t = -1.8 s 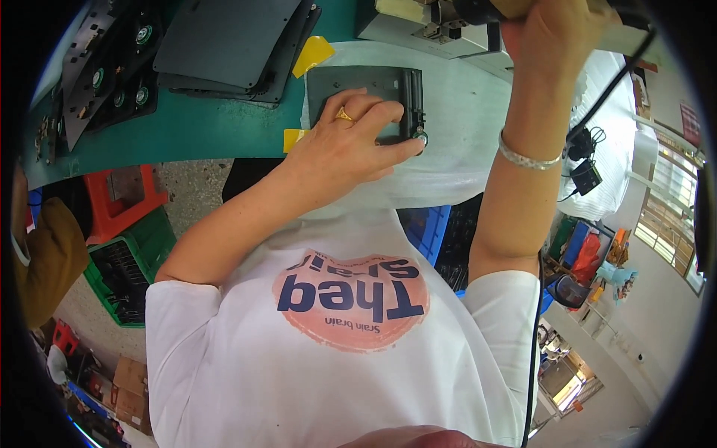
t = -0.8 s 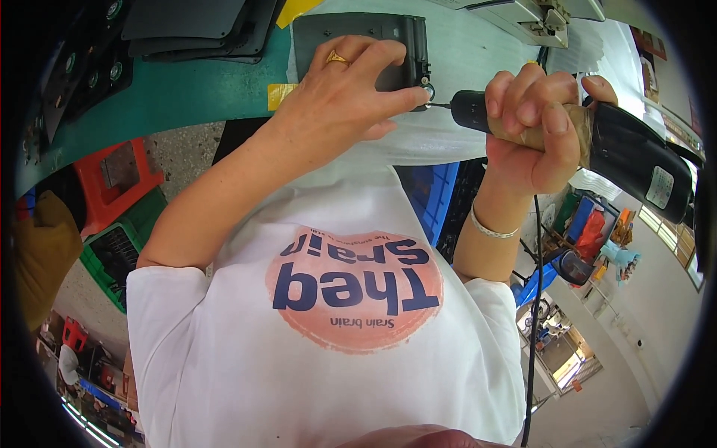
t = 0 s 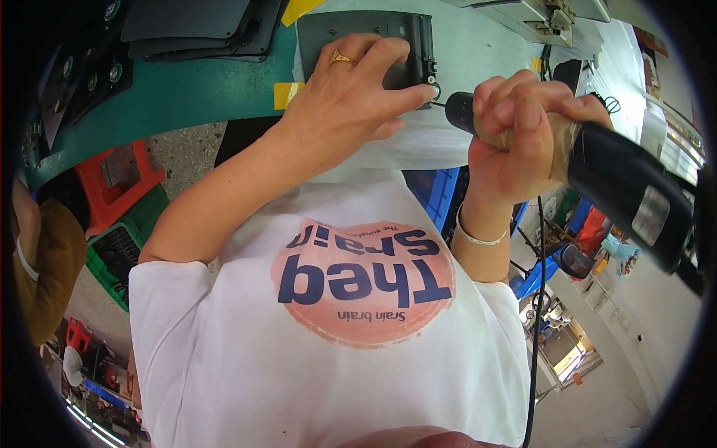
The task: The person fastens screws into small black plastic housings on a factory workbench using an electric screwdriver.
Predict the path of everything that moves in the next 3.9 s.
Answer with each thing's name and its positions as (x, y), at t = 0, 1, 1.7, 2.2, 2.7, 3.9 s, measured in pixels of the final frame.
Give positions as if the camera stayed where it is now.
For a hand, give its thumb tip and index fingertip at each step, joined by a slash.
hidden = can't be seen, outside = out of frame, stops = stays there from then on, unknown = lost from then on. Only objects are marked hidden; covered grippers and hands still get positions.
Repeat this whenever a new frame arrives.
black electric screwdriver with taped grip: (566, 151) (648, 109) (646, 54) (579, 123) (566, 114) (558, 119)
left hand: (386, 120)/(427, 97) (369, 126)/(409, 99) (353, 113)/(369, 69) (367, 120)/(375, 95) (362, 118)/(375, 101) (364, 101)/(369, 94)
right hand: (516, 95)/(578, 97) (644, 79)/(634, 72) unknown

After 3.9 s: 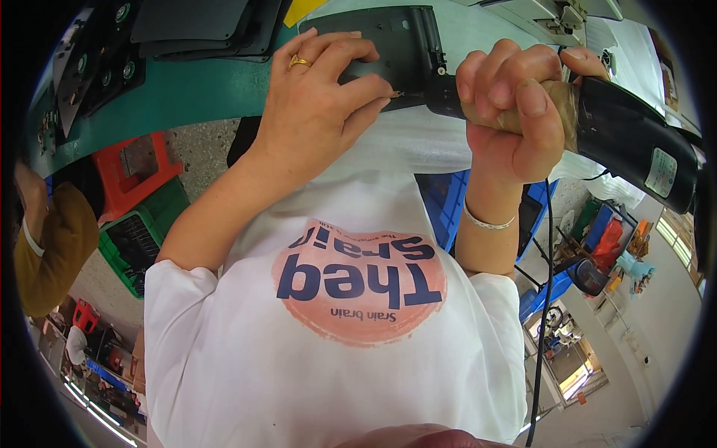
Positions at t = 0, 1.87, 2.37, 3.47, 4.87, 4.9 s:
black electric screwdriver with taped grip: (566, 119) (578, 98) hidden (676, 119) (566, 114) (562, 115)
left hand: (371, 101)/(376, 94) (392, 108)/(389, 99) (401, 108)/(398, 98) (387, 113)/(387, 101) (387, 114)/(387, 78) (388, 114)/(387, 79)
right hand: (538, 96)/(581, 47) (549, 77)/(606, 33) unknown

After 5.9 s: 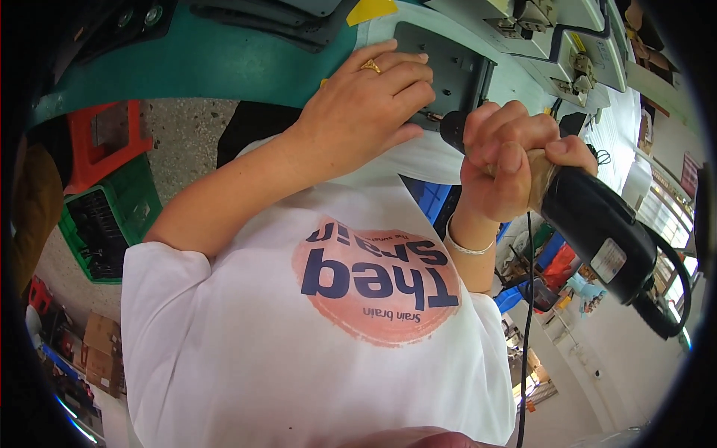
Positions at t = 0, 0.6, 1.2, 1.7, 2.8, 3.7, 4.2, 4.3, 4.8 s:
black electric screwdriver with taped grip: (549, 185) (579, 170) (580, 187) (580, 205) (577, 184) (572, 172) (574, 173) (574, 171) (582, 179)
black plastic housing with small speaker: (437, 78) (437, 78) (435, 80) (443, 129) hidden outside outside stops
left hand: (415, 129)/(425, 100) (412, 124)/(425, 98) (409, 114)/(452, 71) (382, 178)/(446, 86) unknown
right hand: (509, 147)/(558, 148) (562, 128)/(602, 107) (577, 164)/(603, 145) (589, 203)/(601, 192) (575, 165)/(594, 151) (564, 148)/(584, 134) (568, 153)/(588, 139) (567, 151)/(588, 136) (575, 159)/(596, 145)

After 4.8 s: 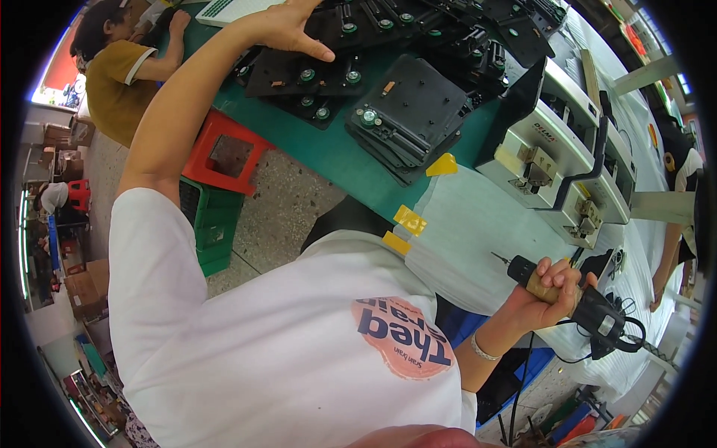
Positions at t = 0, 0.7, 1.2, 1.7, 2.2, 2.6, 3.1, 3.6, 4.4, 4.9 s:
black electric screwdriver with taped grip: (577, 302) (623, 232) (621, 206) (617, 213) (580, 275) (577, 272) (563, 264) (598, 270) (621, 225) (610, 180)
black plastic housing with small speaker: (330, 25) (414, 117) (459, 222) stops
left hand: (333, 57)/outside (381, 175)/(432, 58) (449, 261)/(497, 221) (446, 263)/(474, 246) (446, 258)/(478, 263) stops
right hand: (570, 285)/(593, 272) (614, 193)/(641, 184) (615, 179)/(601, 175) (607, 170)/(626, 156) (566, 252)/(598, 227) (566, 251)/(594, 226) (544, 239)/(580, 231) (597, 252)/(622, 231) (623, 208)/(610, 199) (586, 135)/(609, 111)

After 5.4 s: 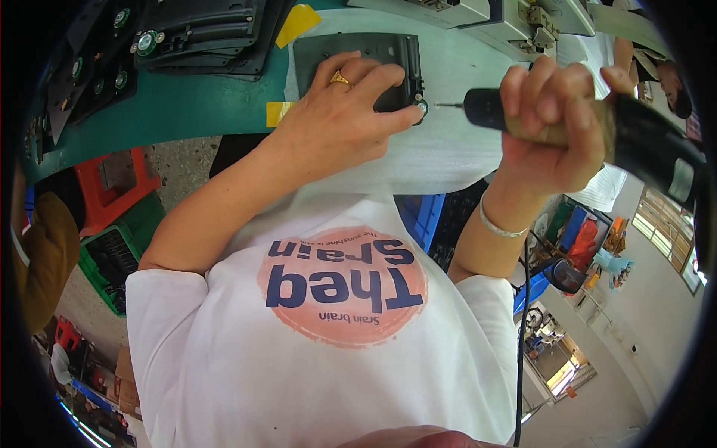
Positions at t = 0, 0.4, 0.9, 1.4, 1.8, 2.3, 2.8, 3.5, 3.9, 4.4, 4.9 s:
black electric screwdriver with taped grip: (594, 127) (564, 153) (556, 150) (559, 152) (622, 163) (634, 119) (636, 118) (635, 78) (641, 117) (635, 101) (636, 80)
left hand: (377, 127)/(414, 116) (374, 126)/(409, 116) (375, 127)/(413, 115) (379, 126)/(417, 113) (369, 130)/(409, 115) (361, 130)/(402, 114) (361, 130)/(402, 114) (365, 131)/(406, 109) (345, 137)/(367, 103) (343, 136)/(363, 100) (342, 137)/(356, 105)
right hand: (581, 109)/(613, 62) (537, 126)/(587, 95) (516, 113)/(576, 83) (525, 101)/(572, 104) (623, 140)/(601, 129) (627, 81)/(652, 92) (629, 80)/(636, 82) (627, 38)/(643, 32) (632, 80)/(632, 75) (631, 63)/(650, 67) (624, 43)/(639, 40)

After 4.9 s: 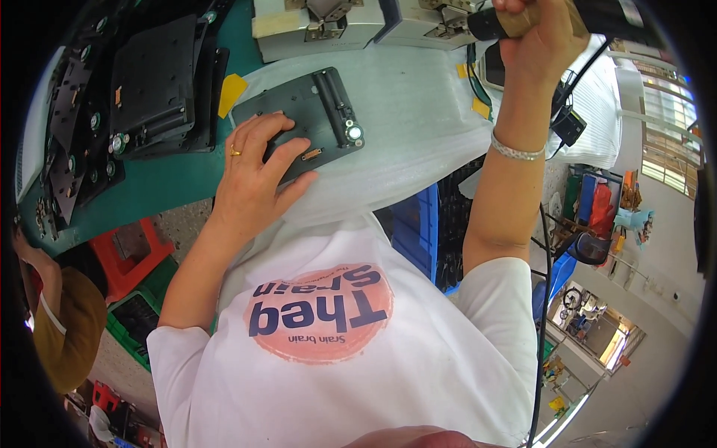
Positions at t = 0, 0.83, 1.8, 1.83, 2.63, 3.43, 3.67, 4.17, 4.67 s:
black electric screwdriver with taped grip: (571, 13) (438, 107) (410, 128) (408, 131) (586, 57) (580, 41) (537, 93) (395, 135) (367, 145)
left hand: (304, 175)/(303, 145) (308, 178)/(316, 156) (316, 173)/(319, 150) (315, 174)/(318, 151) (306, 182)/(306, 159) (307, 178)/(305, 142) (312, 172)/(299, 142) (319, 173)/(302, 146) (322, 173)/(303, 147)
right hand: outside (401, 105)/(420, 32) (345, 115)/(407, 62) (342, 121)/(406, 66) (565, 20)/(553, 25) (548, 9)/(541, 14) (534, 65)/(535, 38) (336, 135)/(397, 46) (299, 149)/(364, 65)

